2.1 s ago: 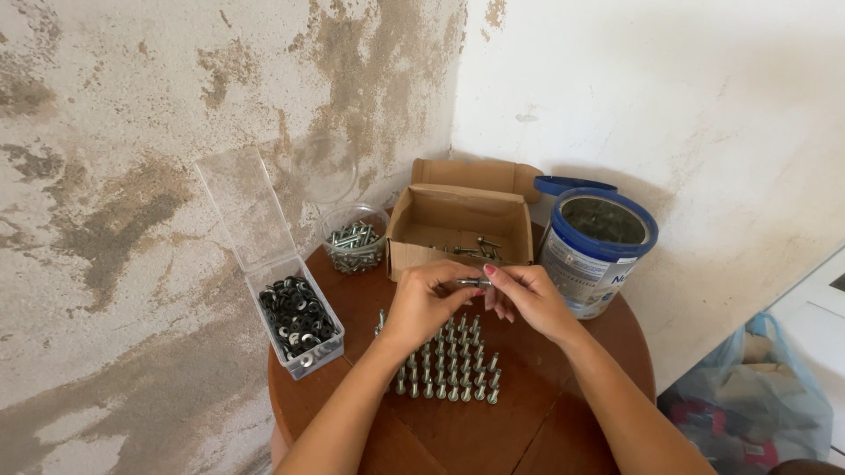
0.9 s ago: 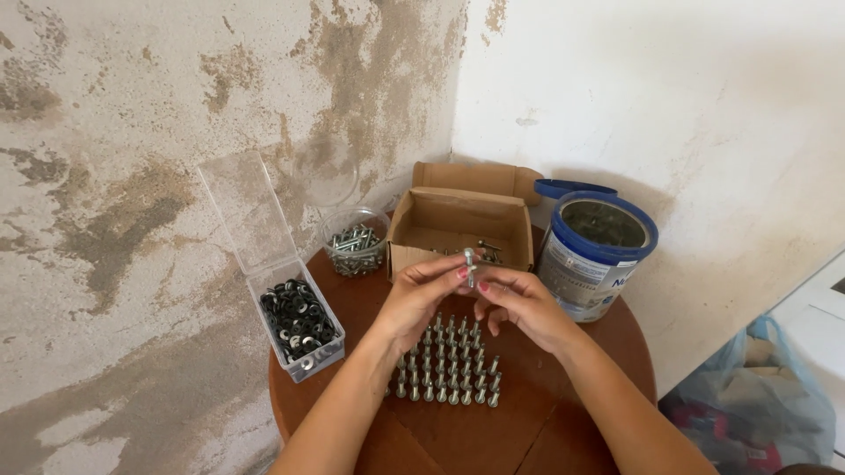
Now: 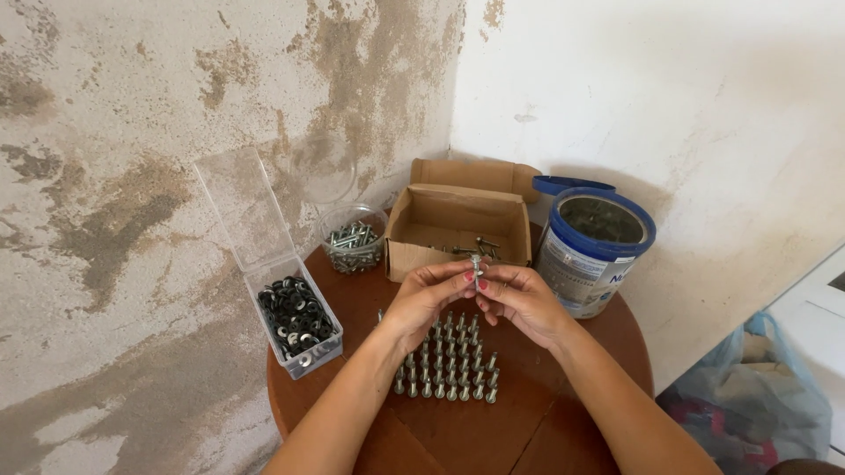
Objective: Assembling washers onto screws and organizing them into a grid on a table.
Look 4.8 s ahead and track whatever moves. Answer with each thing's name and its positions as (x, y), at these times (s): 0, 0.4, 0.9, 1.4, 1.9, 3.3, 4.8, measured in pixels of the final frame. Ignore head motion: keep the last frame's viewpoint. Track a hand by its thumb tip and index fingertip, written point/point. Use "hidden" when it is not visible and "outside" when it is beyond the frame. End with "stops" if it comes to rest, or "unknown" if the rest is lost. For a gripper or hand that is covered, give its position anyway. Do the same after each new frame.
right hand: (476, 283)/(468, 280) (475, 290)/(473, 280) (477, 284)/(466, 276) (479, 284)/(465, 275) (477, 291)/(469, 281) (477, 287)/(464, 280) (470, 301)/(475, 293)

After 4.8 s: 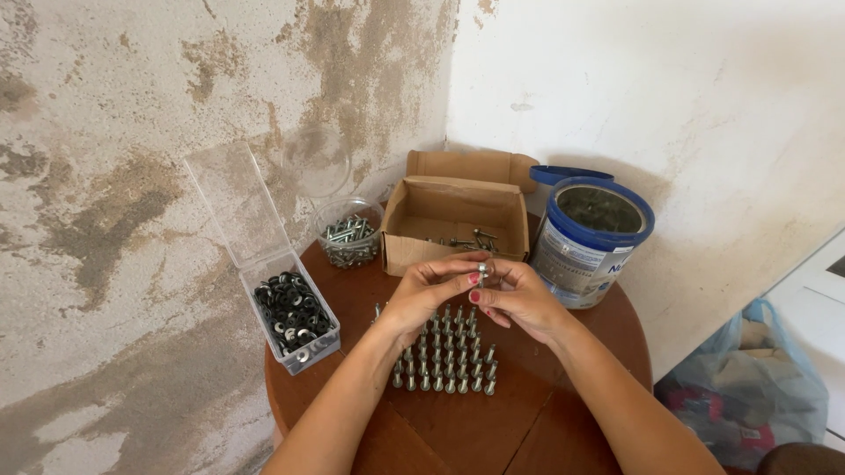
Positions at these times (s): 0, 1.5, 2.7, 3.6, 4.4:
left hand: (481, 277)/(483, 264) (472, 272)/(474, 256) (472, 269)/(470, 254) (464, 257)/(455, 242) (464, 262)/(458, 251)
right hand: (467, 293)/(472, 286) (476, 276)/(462, 273) (471, 287)/(469, 280) (493, 252)/(494, 232) (493, 348)/(483, 343)

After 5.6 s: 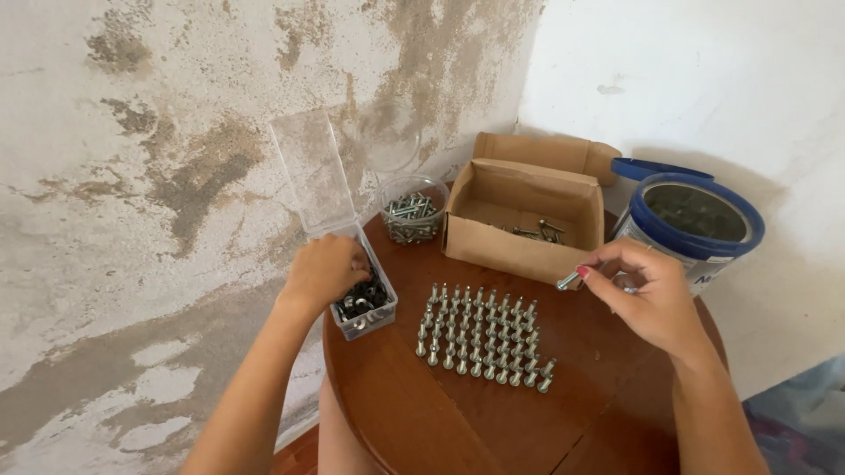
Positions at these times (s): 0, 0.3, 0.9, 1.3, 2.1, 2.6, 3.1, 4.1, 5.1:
silver hex-head screw: (569, 280) (563, 281) (561, 280) (568, 267) (565, 264) (556, 257) stops
black rubber-backed washer: hidden hidden hidden (535, 215) (548, 251) (543, 246) (538, 246) (535, 245) (540, 252)
left hand: (363, 276)/(358, 274) (364, 278)/(359, 273) (369, 262)/(358, 261) (531, 229)/(540, 208) (560, 263)/(543, 248) (554, 255)/(540, 241) (542, 257)/(535, 238) (539, 259)/(534, 237) (546, 267)/(543, 242)
right hand: (584, 272)/(582, 270) (577, 277)/(578, 266) (576, 270)/(572, 264) (579, 248)/(570, 247) (543, 271)/(544, 252) (546, 267)/(544, 250) (560, 257)/(559, 239) (563, 255)/(562, 242) (572, 246)/(559, 268)

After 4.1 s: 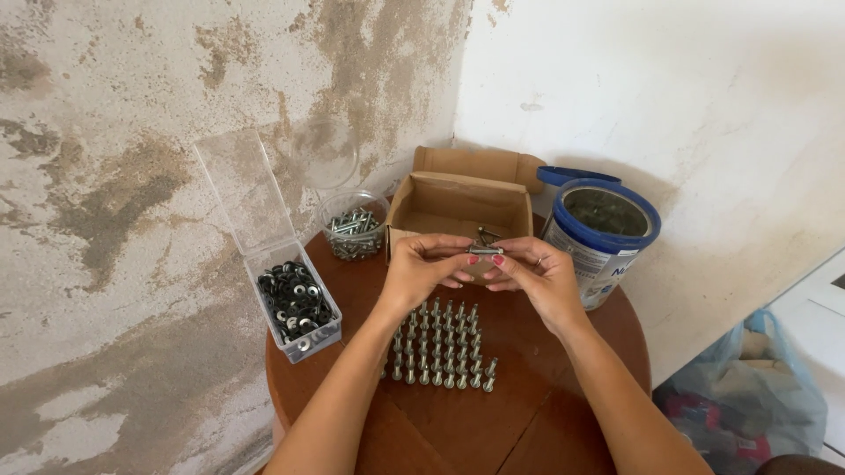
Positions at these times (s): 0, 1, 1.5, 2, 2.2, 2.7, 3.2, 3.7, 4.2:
right hand: (496, 257)/(495, 245) (504, 248)/(494, 270) (496, 257)/(494, 244) (502, 251)/(492, 269) (499, 250)/(488, 259) (494, 261)/(489, 255) (502, 251)/(490, 259) (498, 255)/(491, 262) (490, 263)/(493, 245)

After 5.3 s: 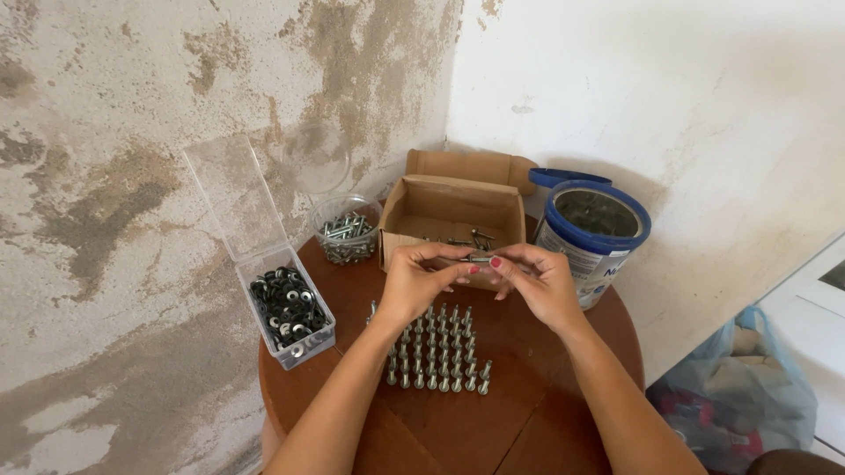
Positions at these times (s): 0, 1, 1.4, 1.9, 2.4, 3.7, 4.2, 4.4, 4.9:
right hand: (492, 260)/(488, 255) (492, 261)/(492, 256) (500, 254)/(494, 281) (489, 265)/(488, 249) (491, 261)/(488, 251) (487, 261)/(488, 243) (492, 255)/(485, 263) (493, 253)/(490, 280) (487, 264)/(490, 245)

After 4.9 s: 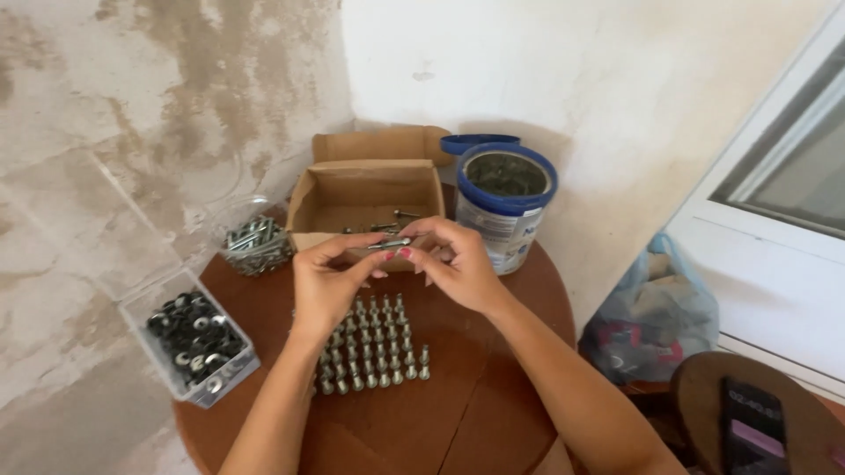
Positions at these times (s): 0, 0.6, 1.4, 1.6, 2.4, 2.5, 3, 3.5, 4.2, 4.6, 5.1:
left hand: (394, 255)/(383, 232) (399, 259)/(392, 235) (394, 260)/(382, 238) (394, 258)/(386, 235) (393, 255)/(384, 237) (394, 256)/(384, 237) (401, 262)/(393, 238) (398, 258)/(389, 238) (409, 266)/(403, 243) (406, 261)/(397, 240) (403, 259)/(393, 238)
right hand: (403, 249)/(403, 229) (409, 239)/(408, 259) (403, 249)/(399, 239) (407, 243)/(398, 248) (401, 248)/(399, 236) (401, 248)/(400, 234) (407, 240)/(405, 260) (408, 239)/(400, 251) (409, 237)/(412, 273) (411, 234)/(406, 267) (409, 243)/(401, 246)

